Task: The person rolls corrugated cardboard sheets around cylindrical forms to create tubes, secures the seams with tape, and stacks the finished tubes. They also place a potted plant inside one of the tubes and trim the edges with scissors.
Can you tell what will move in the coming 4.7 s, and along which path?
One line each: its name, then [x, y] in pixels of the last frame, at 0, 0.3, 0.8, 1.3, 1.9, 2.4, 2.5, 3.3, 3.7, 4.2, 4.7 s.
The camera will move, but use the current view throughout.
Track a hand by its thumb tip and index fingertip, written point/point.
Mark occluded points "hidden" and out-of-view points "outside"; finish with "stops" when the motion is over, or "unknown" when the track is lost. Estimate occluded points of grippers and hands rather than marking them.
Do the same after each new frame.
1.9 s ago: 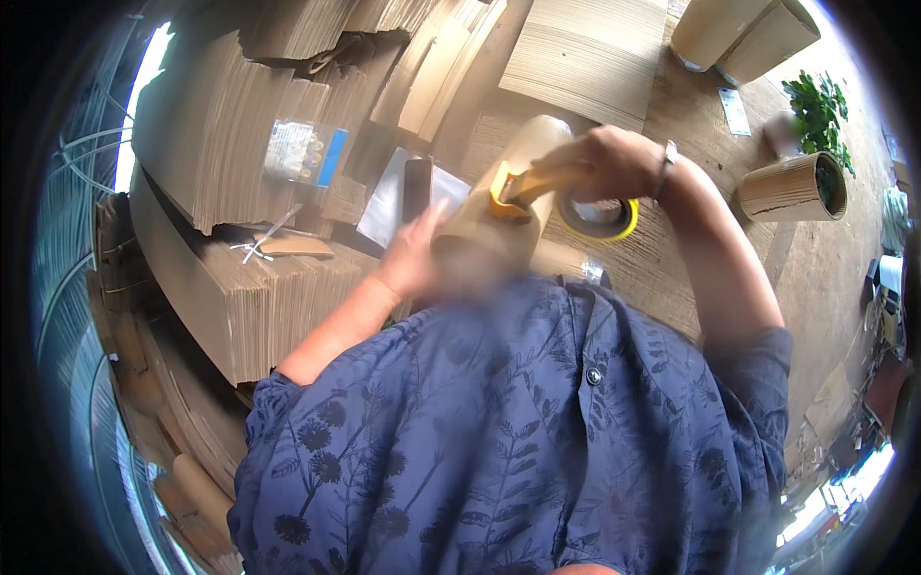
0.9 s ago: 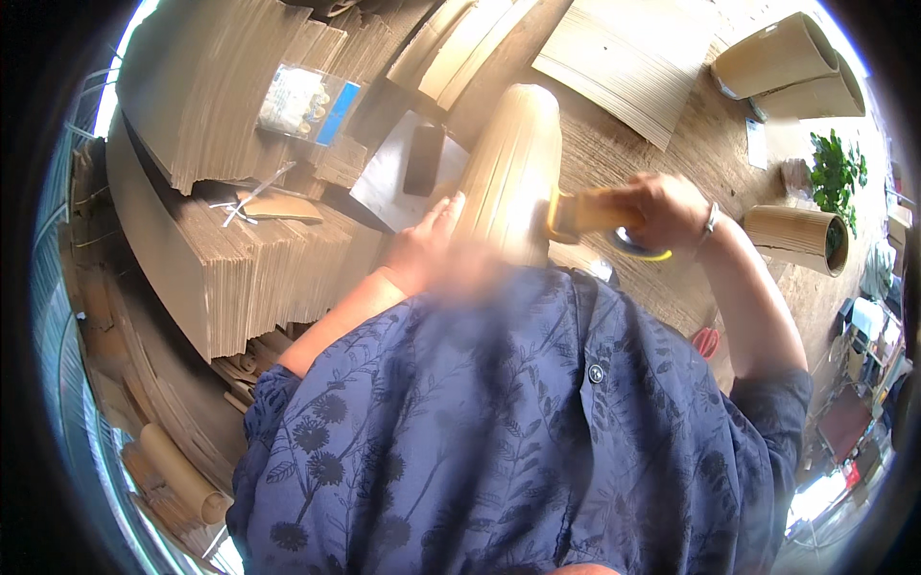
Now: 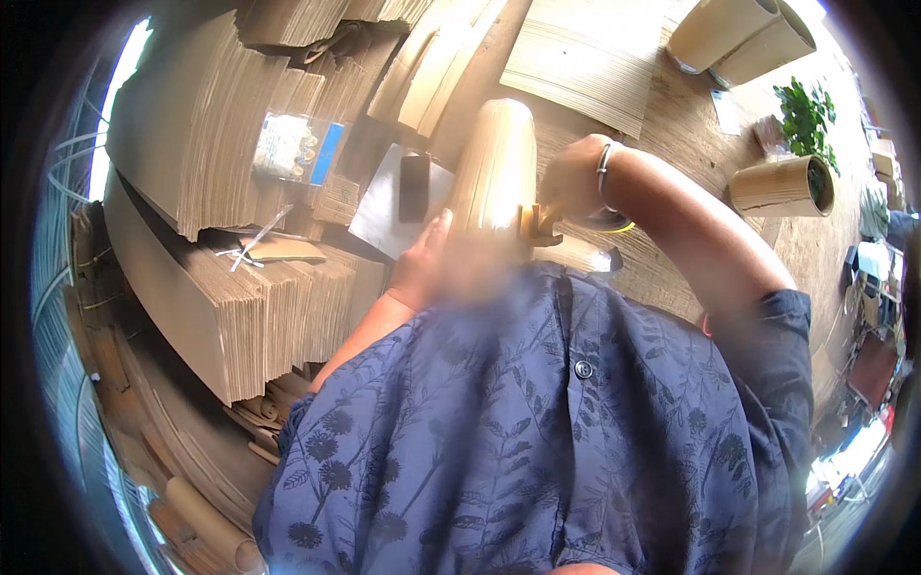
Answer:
rolled corrugated cardboard tube: [492, 190] [490, 185] [477, 186] [454, 175] [453, 175] [442, 122] [459, 113] [582, 163] [582, 163] [670, 157] [626, 197]
rolled corrugated cardboard tube: [570, 254] [570, 254] [570, 254] [570, 254] [570, 254] [570, 254] [570, 254] [570, 254] [528, 234] [563, 201] [483, 224]
yellow tape dispenser with tape roll: [573, 218] [590, 213] [572, 202] [513, 194] [596, 187] [656, 238] [652, 246] [670, 264] stops
left hand: [457, 257]/[444, 213] [450, 246]/[440, 208] [438, 245]/[429, 214] [439, 250]/[449, 206] [417, 230]/[431, 187] [404, 85]/[433, 74] [415, 70]/[442, 64] [447, 123]/[443, 108] [448, 230]/[437, 216] [553, 268]/[564, 263] [474, 295]/[476, 280]
right hand: [556, 213]/[562, 207] [580, 210]/[565, 197] [592, 209]/[560, 179] [542, 187]/[513, 176] [605, 189]/[595, 173] [654, 239]/[661, 227] [651, 249]/[661, 238] [606, 235]/[604, 218] [609, 249]/[614, 215] [664, 218]/[671, 218] [626, 258]/[631, 251]

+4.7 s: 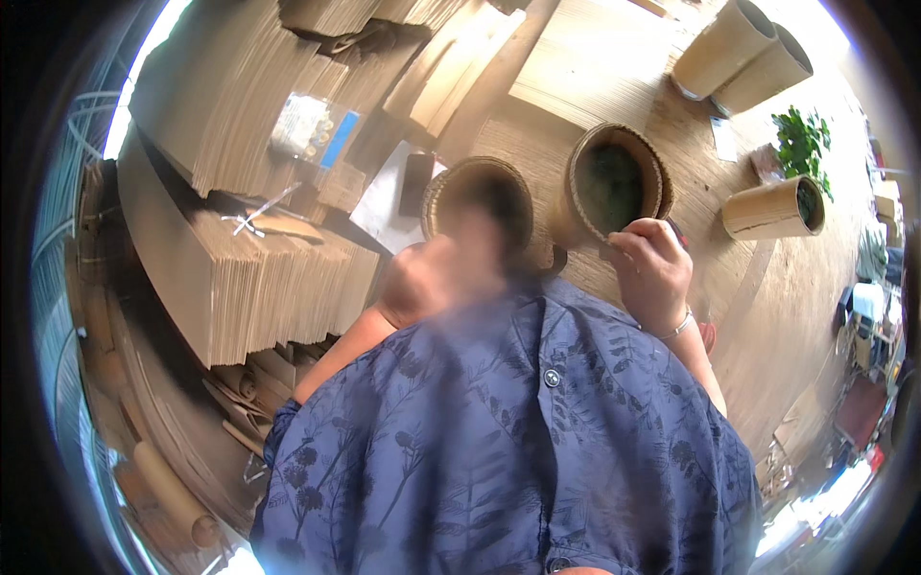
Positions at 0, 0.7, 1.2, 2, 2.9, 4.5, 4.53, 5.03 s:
rolled corrugated cardboard tube: [610, 187] [578, 215] [635, 234] [635, 234] [592, 258] [635, 388] [634, 385] [638, 367]
red-handled scissors: [708, 333] [708, 333] [708, 333] [697, 326] [630, 345] [661, 371] stops
left hand: [461, 279]/[465, 262] [485, 227]/[491, 203] [510, 191]/[530, 176] [475, 177]/[486, 149] [639, 234]/[645, 246] [598, 344]/[648, 288] [600, 345]/[648, 287] [604, 301]/[637, 255]
right hand: [610, 250]/[614, 242] [585, 286]/[582, 257] [667, 312]/[672, 306] [686, 339]/[699, 337] [599, 355]/[628, 333] [653, 382]/[670, 372] stops

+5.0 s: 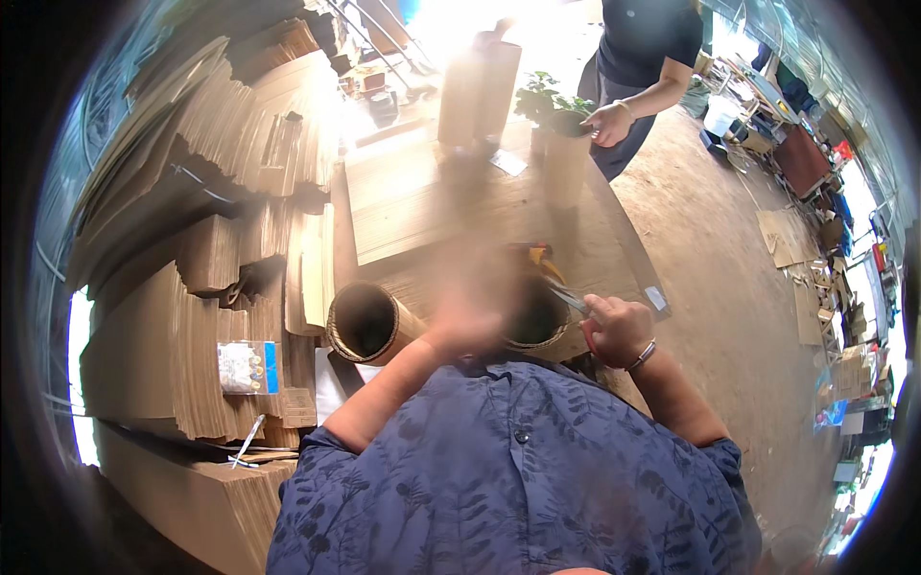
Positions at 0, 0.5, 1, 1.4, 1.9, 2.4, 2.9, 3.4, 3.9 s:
rolled corrugated cardboard tube: [530, 309] [530, 312] [527, 308] [508, 317] [508, 311] [520, 315] [523, 318] [525, 313] [533, 313]
red-handled scissors: [583, 309] [578, 307] [585, 297] [582, 297] [580, 295] [574, 298] [576, 291] [581, 285] [591, 285]
left hand: [494, 314]/[488, 272] [480, 308]/[494, 273] [482, 304]/[503, 272] [481, 310]/[508, 276] [479, 314]/[504, 281] [492, 298]/[505, 274] [500, 305]/[507, 280] [507, 291]/[508, 280] [497, 297]/[500, 284]
right hand: [590, 321]/[587, 303] [582, 317]/[581, 300] [588, 308]/[585, 292] [591, 305]/[582, 289] [591, 312]/[583, 287] [577, 313]/[573, 288] [585, 304]/[578, 280] [586, 295]/[578, 269] [602, 298]/[588, 273]

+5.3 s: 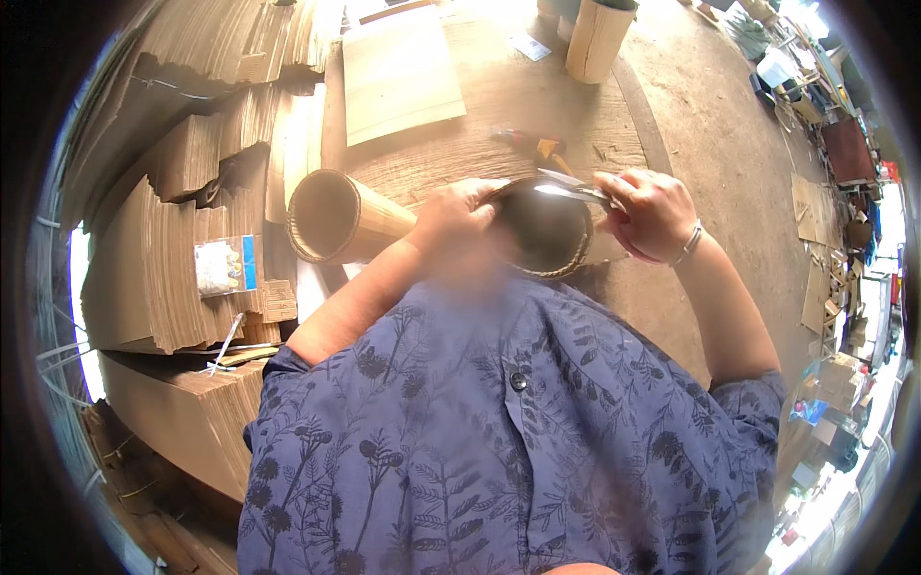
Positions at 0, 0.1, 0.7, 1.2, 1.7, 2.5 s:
rolled corrugated cardboard tube: [538, 229] [542, 232] [543, 223] [533, 218] [542, 216] [511, 192]
red-handled scissors: [600, 197] [595, 194] [598, 186] [596, 172] [595, 163] [622, 169]
left hand: [489, 206]/[497, 186] [499, 207]/[510, 188] [505, 184]/[510, 161] [510, 188]/[515, 172] [509, 201]/[512, 181] [464, 173]/[461, 169]
right hand: [609, 217]/[601, 181] [602, 205]/[596, 178] [610, 198]/[599, 176] [609, 184]/[596, 161] [616, 167]/[600, 148] [622, 177]/[630, 174]

